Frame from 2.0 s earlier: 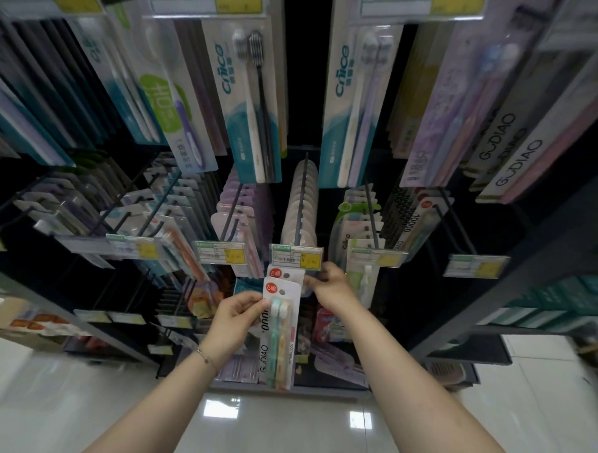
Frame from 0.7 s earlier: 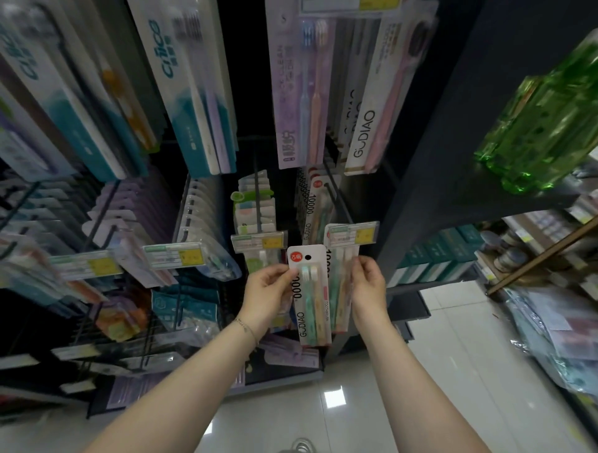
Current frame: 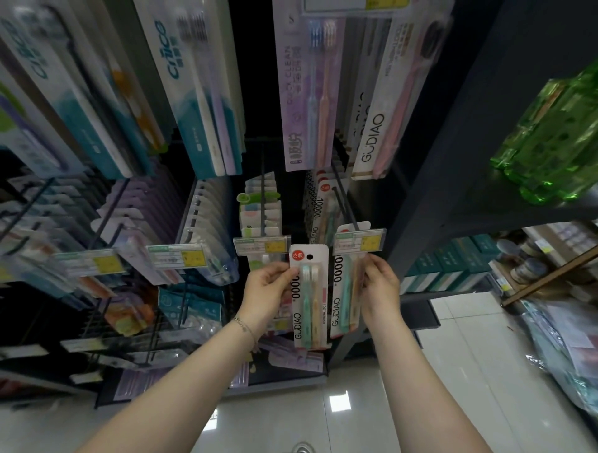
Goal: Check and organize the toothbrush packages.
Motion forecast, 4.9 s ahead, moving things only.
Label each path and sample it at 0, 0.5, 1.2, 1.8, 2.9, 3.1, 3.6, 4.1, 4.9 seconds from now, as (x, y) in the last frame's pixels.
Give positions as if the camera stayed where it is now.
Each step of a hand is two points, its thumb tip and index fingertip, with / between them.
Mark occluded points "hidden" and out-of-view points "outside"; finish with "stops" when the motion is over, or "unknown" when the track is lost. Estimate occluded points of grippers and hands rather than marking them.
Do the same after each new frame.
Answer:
GuDiao twin toothbrush pack with red dot: (347, 282) (355, 286) (360, 290) (359, 290) (335, 243) (330, 232) (329, 228) (334, 212) (334, 212)
GuDiao twin toothbrush pack with red dot: (309, 296) (311, 297) (310, 299) (313, 301) (300, 294) (301, 294) (303, 299) (329, 294) (347, 281)
left hand: (295, 270)/(300, 270) (297, 270)/(302, 270) (296, 270)/(300, 270) (299, 274)/(306, 274) (287, 267)/(292, 268) (288, 268)/(293, 269) (292, 272)/(297, 274) (319, 265)/(322, 269) (335, 250)/(343, 249)
right hand: (364, 259)/(358, 255) (366, 260)/(361, 254) (371, 261)/(362, 253) (369, 261)/(363, 254) (356, 240)/(347, 234) (354, 228)/(342, 226) (354, 238)/(343, 232) (344, 270)/(335, 265) (354, 254)/(356, 245)

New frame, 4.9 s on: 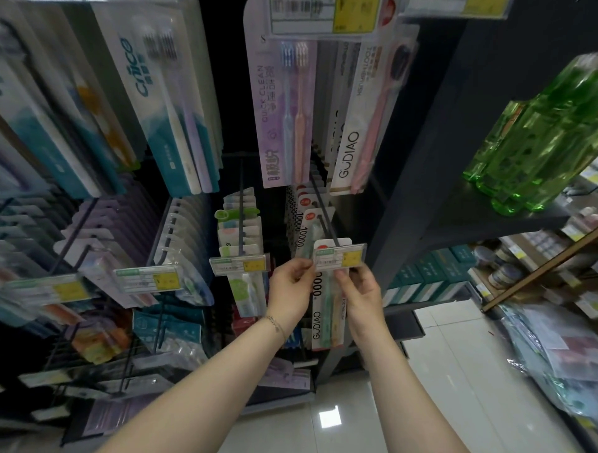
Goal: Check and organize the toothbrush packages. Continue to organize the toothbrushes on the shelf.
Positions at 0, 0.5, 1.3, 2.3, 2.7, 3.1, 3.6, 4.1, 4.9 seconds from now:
GuDiao twin toothbrush pack with red dot: (329, 297) (330, 296) (333, 290) (320, 268) (316, 253) stops
white and green pack with white toothbrush: (248, 285) (248, 285) (248, 285) (248, 285) (248, 285) (248, 285) (242, 288) (248, 300) (184, 340)
left hand: (316, 266)/(324, 264) (324, 267)/(332, 259) (332, 256)/(336, 238) (308, 240)/(311, 237) (305, 263)/(302, 238) (264, 291)/(269, 291) (228, 276)/(233, 273) (229, 276)/(231, 283) (174, 322)/(167, 323)
right hand: (335, 270)/(337, 260) (341, 271)/(338, 261) (339, 270)/(335, 258) (324, 251)/(328, 240) (330, 266)/(330, 254) (285, 276)/(283, 270) (260, 270)/(251, 262) (259, 271)/(245, 266) (204, 308)/(205, 309)

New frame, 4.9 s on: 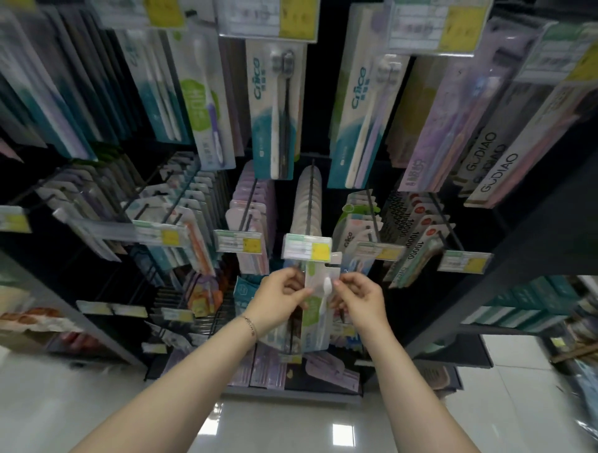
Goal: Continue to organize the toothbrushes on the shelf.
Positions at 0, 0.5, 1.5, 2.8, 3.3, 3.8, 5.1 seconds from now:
white and green pack with white toothbrush: (320, 304) (295, 322) (263, 191) (374, 123) (369, 123) (372, 125) (366, 131)
left hand: (312, 288)/(307, 287) (289, 303)/(289, 303) (254, 169)/(252, 167) (362, 119)/(370, 101) (355, 119)/(363, 92) (358, 120)/(370, 95) (349, 96)/(351, 99)
right hand: (334, 282)/(333, 283) (317, 300)/(315, 299) (282, 175)/(276, 184) (391, 117)/(392, 123) (386, 121)/(387, 128) (389, 123)/(390, 129) (394, 107)/(392, 101)

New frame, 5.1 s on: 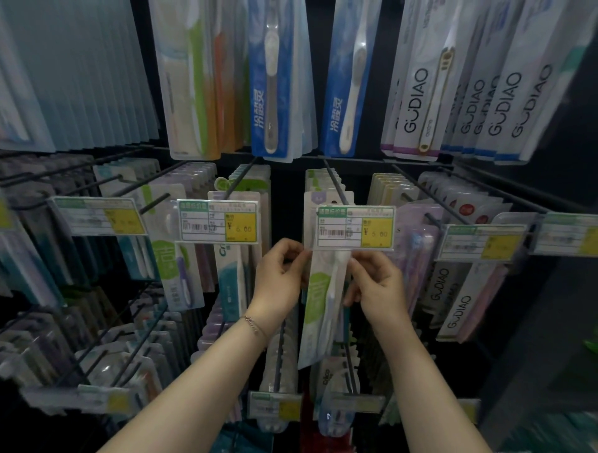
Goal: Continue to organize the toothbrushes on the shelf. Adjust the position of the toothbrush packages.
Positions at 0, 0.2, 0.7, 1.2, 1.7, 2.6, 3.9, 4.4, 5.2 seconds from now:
teal Cnice pack with white and lilac toothbrushes: hidden hidden (298, 269) (268, 307) (185, 310) (134, 279) outside outside outside
left hand: (307, 249)/(310, 250) (310, 250)/(312, 246) (291, 266)/(290, 275) (249, 295)/(249, 305) (164, 296)/(161, 304) (117, 265)/(116, 258) outside outside outside
right hand: (349, 259)/(345, 256) (353, 252)/(348, 248) (345, 266)/(337, 257) (320, 299)/(318, 291) (209, 306)/(204, 321) (158, 269)/(147, 272) outside/(8, 256) outside outside

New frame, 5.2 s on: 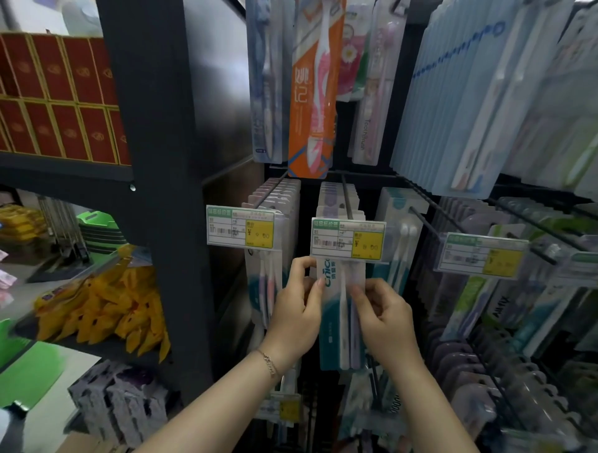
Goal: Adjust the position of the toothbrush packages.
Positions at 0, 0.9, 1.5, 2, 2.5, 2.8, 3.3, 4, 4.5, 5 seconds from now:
teal Cnice pack with white and lilac toothbrushes: (341, 299) (330, 285) stops
white and green pack with purple toothbrush: (472, 291) (472, 291) (474, 285) (480, 290) (476, 302) (508, 328) outside outside outside outside
left hand: (325, 279)/(328, 269) (409, 322)/(408, 310) (477, 293)/(470, 289) (476, 282)/(488, 292) (486, 309)/(491, 302) (519, 344)/(522, 321) outside outside outside outside
right hand: (351, 286)/(348, 295) (416, 303)/(411, 306) (492, 299)/(493, 278) (493, 292)/(487, 277) (490, 314)/(487, 294) (532, 341)/(529, 309) outside outside outside outside

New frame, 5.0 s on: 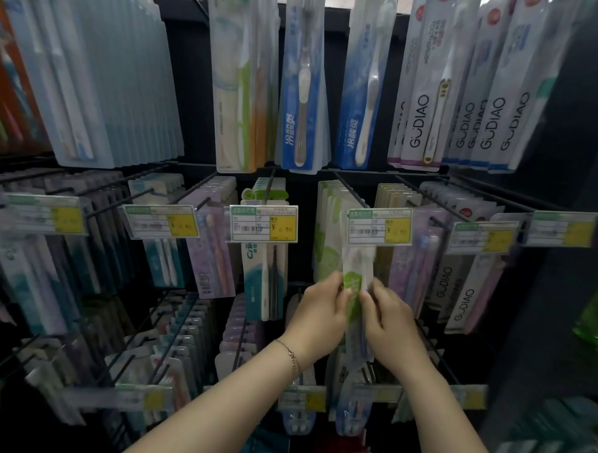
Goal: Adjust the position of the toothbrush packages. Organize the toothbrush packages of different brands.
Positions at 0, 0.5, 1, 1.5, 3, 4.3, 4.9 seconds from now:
white and green pack with purple toothbrush: (357, 285) (341, 271) stops
lilac twin toothbrush pack: (211, 247) (211, 247) (211, 247) (214, 247) (168, 282) outside (224, 432)
left hand: (350, 286)/(347, 298) (306, 287)/(306, 285) (196, 282)/(200, 280) (187, 263)/(185, 249) (144, 300)/(148, 293) outside (206, 428)/(205, 439)
right hand: (360, 293)/(362, 307) (331, 302)/(339, 291) (209, 300)/(215, 278) (189, 277)/(191, 238) (165, 301)/(165, 295) outside (233, 429)/(233, 434)

